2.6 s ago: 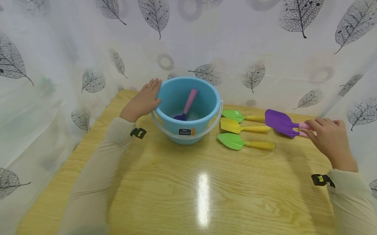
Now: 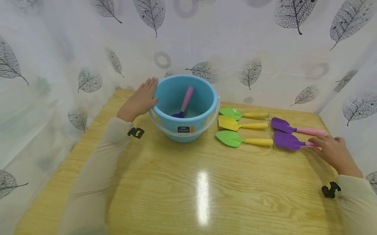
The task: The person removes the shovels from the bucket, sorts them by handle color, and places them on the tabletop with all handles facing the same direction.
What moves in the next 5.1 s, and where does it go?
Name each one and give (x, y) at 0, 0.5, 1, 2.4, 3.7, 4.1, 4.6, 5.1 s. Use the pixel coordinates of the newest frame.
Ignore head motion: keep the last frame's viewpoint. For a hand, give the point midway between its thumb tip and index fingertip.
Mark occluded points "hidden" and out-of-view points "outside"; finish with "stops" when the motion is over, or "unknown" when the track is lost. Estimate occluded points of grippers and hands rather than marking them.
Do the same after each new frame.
right hand: (309, 145) (308, 147) (305, 148) (304, 148) (306, 132) (301, 121) (284, 109) (266, 99)

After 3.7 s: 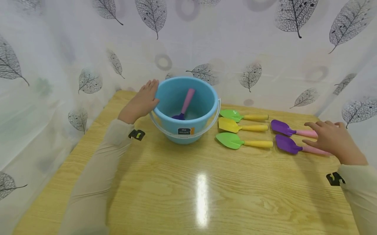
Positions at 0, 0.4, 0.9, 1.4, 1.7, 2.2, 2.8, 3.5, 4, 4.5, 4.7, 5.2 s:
right hand: (306, 134) (300, 123) (284, 112) (267, 101) (252, 96) (219, 95) (194, 99) (187, 102) (186, 107) (188, 108) stops

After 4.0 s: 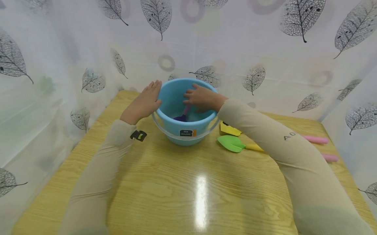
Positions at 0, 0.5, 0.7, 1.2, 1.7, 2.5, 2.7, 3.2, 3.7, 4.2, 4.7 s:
purple shovel with pink handle: (185, 114) (186, 115) (188, 115) (190, 117) (186, 116) (188, 115) (187, 114) (184, 109) (186, 105) (191, 97) (198, 97)
right hand: (189, 108) (191, 109) (191, 109) (194, 109) (190, 108) (187, 112) (186, 109) (187, 101) (191, 97) (203, 93) (210, 94)

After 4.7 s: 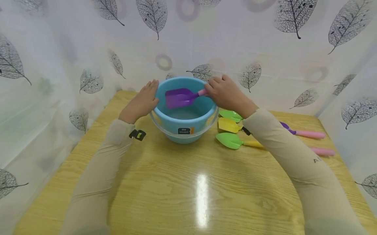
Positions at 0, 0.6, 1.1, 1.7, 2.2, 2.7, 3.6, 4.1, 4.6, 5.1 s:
purple shovel with pink handle: (194, 95) (213, 95) (229, 97) (255, 102) (276, 112) (290, 124) (305, 146) (308, 153) (308, 162) (307, 167)
right hand: (207, 92) (226, 94) (245, 96) (271, 101) (292, 114) (304, 127) (317, 147) (319, 155) (317, 163) (315, 167)

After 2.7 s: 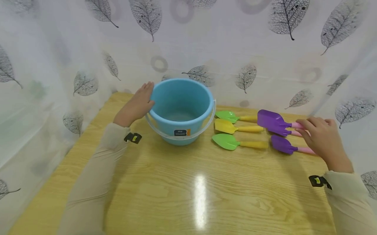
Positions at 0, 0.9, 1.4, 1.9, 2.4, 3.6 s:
purple shovel with pink handle: (285, 125) (300, 145) (303, 153) (303, 162) (302, 166) (302, 169)
right hand: (299, 128) (312, 146) (313, 155) (312, 162) (310, 167) (308, 172)

